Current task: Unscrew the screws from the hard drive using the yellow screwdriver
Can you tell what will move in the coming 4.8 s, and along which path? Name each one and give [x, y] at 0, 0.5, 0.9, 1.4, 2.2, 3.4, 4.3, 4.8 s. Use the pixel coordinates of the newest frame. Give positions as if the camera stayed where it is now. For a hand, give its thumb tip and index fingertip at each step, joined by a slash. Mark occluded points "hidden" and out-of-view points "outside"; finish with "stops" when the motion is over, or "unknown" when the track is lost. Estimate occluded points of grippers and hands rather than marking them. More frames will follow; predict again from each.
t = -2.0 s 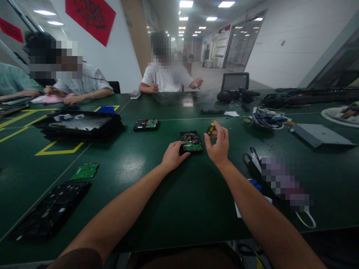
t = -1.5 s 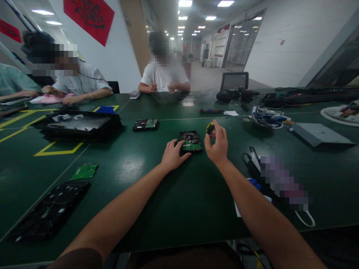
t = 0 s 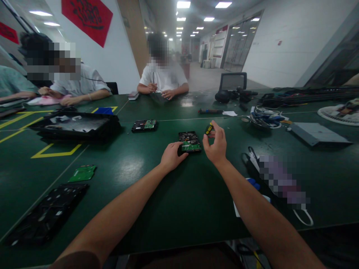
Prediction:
right hand: [206, 136]/[213, 120] [206, 136]/[214, 120] [206, 135]/[213, 121] [205, 135]/[212, 121] [205, 134]/[213, 121] [219, 124]/[205, 130] stops

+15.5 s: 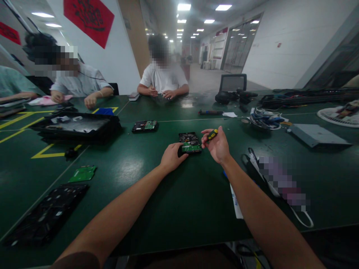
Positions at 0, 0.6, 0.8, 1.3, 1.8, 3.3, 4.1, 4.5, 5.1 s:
right hand: [220, 125]/[206, 132] [220, 125]/[206, 131] [217, 126]/[206, 133] [211, 129]/[206, 130] [219, 126]/[205, 132] [213, 129]/[206, 133] [215, 127]/[205, 129] [217, 126]/[205, 133] [220, 126]/[205, 131]

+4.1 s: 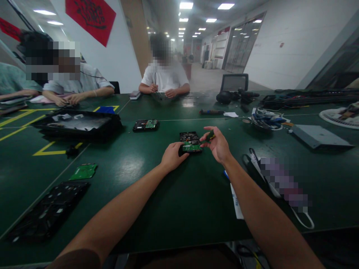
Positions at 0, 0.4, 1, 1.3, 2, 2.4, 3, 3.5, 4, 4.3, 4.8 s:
right hand: [216, 127]/[206, 129] [218, 126]/[206, 132] [221, 126]/[206, 130] [213, 129]/[208, 132] [208, 135]/[213, 122] stops

